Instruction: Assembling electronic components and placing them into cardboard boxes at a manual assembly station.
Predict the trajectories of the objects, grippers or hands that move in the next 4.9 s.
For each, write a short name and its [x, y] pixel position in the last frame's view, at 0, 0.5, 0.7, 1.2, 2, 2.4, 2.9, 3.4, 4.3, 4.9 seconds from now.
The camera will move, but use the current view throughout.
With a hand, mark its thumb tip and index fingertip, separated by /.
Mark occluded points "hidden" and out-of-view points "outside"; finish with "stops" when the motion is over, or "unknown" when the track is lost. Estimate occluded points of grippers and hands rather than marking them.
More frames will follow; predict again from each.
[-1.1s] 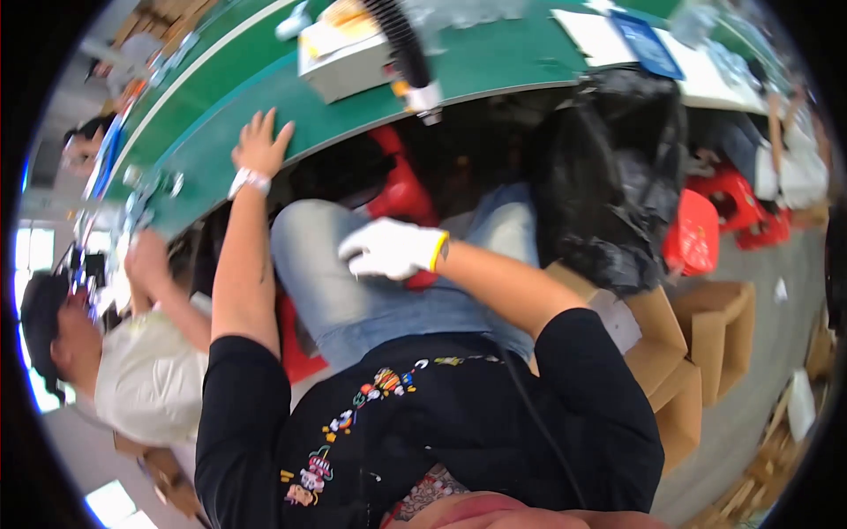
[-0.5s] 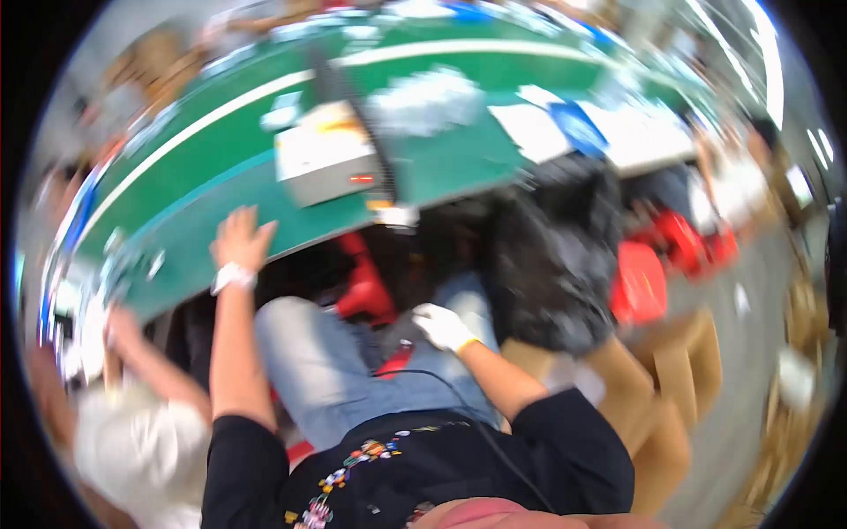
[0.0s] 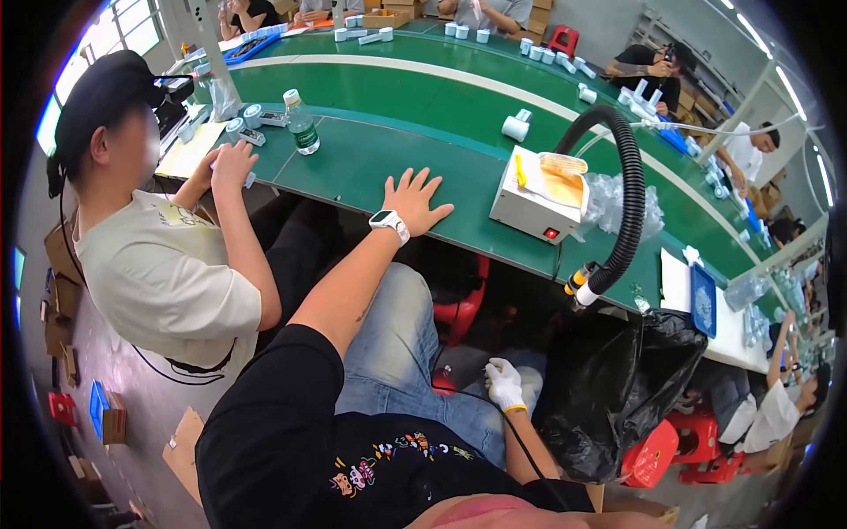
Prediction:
small clear plastic bag: hidden hidden hidden hidden hidden hidden hidden hidden [586, 265] [518, 334]
right hand: [486, 366]/[488, 360] [481, 374]/[485, 368] [473, 385]/[477, 377] [474, 379]/[479, 375] [615, 360]/[603, 341] [572, 367]/[560, 345] [556, 376]/[560, 339] [552, 393]/[556, 357] [593, 273]/[601, 260] [508, 344]/[527, 321]

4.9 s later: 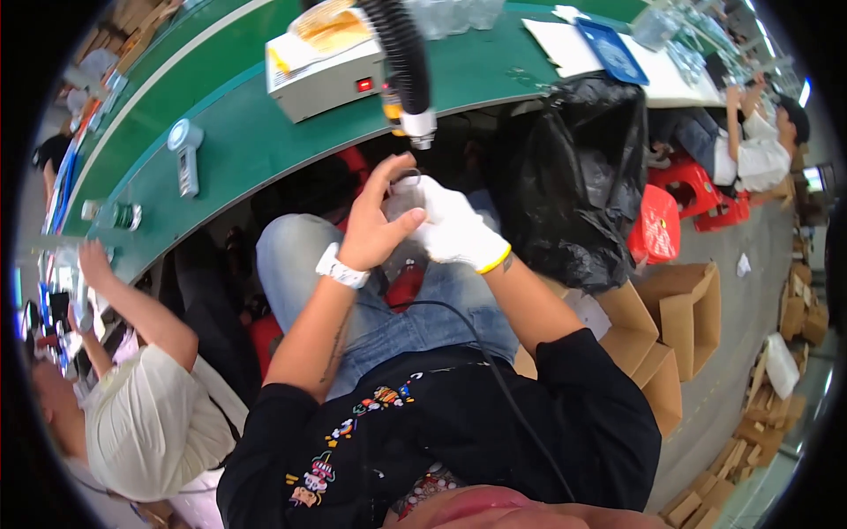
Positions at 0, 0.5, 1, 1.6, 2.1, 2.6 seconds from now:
light blue handheld fan: [187, 149] [187, 149] [187, 149] [193, 140] [392, 146] [423, 190]
small clear plastic bag: [404, 206] [602, 157] [580, 183] stops
small silvery cylindrical component: hidden [435, 162] [432, 190] [412, 188] [475, 214] hidden
left hand: [383, 186]/[391, 160] [428, 174]/[439, 165] [436, 184]/[410, 160] [202, 162]/[186, 167] [407, 159]/[414, 142] [421, 210]/[401, 168]
right hand: [399, 226]/[400, 188] [583, 167]/[594, 168] [441, 222]/[446, 167] [405, 194]/[406, 147] [461, 231]/[463, 186] [412, 233]/[419, 187]

